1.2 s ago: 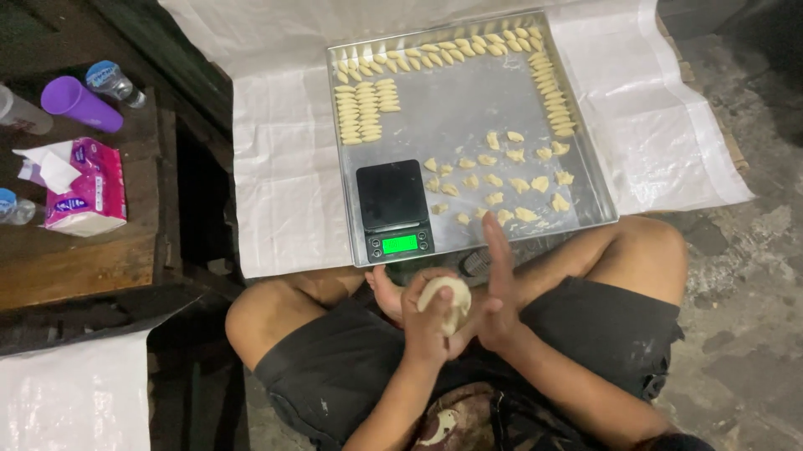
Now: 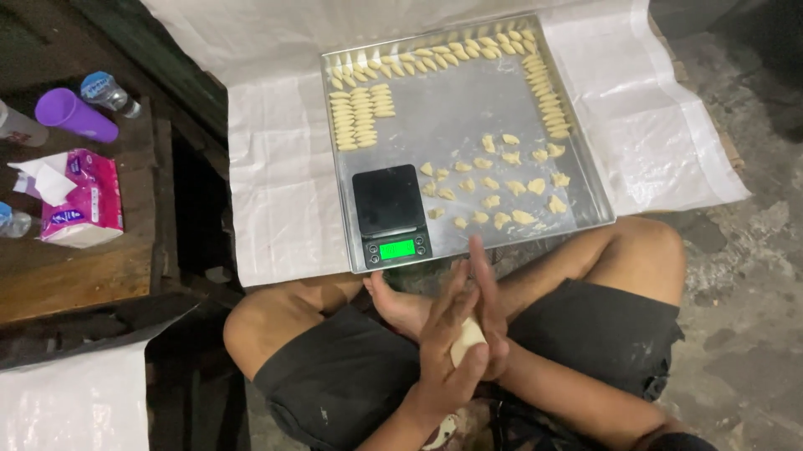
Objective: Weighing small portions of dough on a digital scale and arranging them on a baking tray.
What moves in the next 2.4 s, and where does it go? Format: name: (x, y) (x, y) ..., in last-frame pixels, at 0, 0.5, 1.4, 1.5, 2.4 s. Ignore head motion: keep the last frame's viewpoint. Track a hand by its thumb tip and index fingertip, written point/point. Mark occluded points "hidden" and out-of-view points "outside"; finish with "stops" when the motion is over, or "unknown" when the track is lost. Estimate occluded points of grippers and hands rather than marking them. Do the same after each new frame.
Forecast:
large pale dough ball: (467, 340) (465, 313) (467, 304) (447, 324) (431, 296)
left hand: (481, 349)/(477, 284) (430, 314)/(435, 262) (438, 298)/(439, 252) (409, 300)/(405, 251) (395, 263)/(398, 258)
right hand: (505, 342)/(478, 266) (478, 353)/(452, 266) (458, 316)/(469, 232) (469, 365)/(456, 264) (441, 282)/(434, 240)

